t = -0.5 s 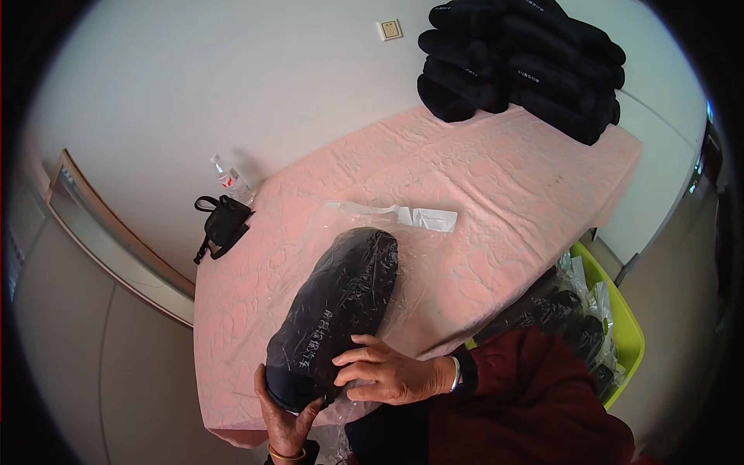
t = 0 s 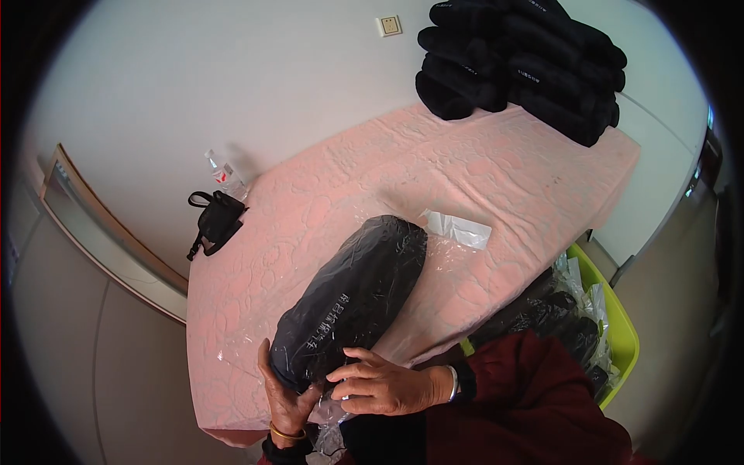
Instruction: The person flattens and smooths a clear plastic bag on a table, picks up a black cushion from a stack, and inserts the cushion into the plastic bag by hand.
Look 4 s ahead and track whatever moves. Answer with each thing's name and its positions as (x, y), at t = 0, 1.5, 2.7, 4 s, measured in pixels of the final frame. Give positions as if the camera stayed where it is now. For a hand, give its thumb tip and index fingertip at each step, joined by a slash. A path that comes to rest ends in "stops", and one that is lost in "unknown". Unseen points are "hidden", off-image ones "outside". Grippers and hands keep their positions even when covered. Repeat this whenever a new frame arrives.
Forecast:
black cushion in clear plastic bag: (349, 302) (321, 332) (307, 329) (338, 315)
left hand: (323, 384)/(267, 339) (284, 386)/(245, 348) (391, 403)/(380, 351) (284, 384)/(264, 317)
right hand: (353, 413)/(347, 408) (391, 356)/(359, 290) (367, 330)/(335, 264) (435, 327)/(422, 272)

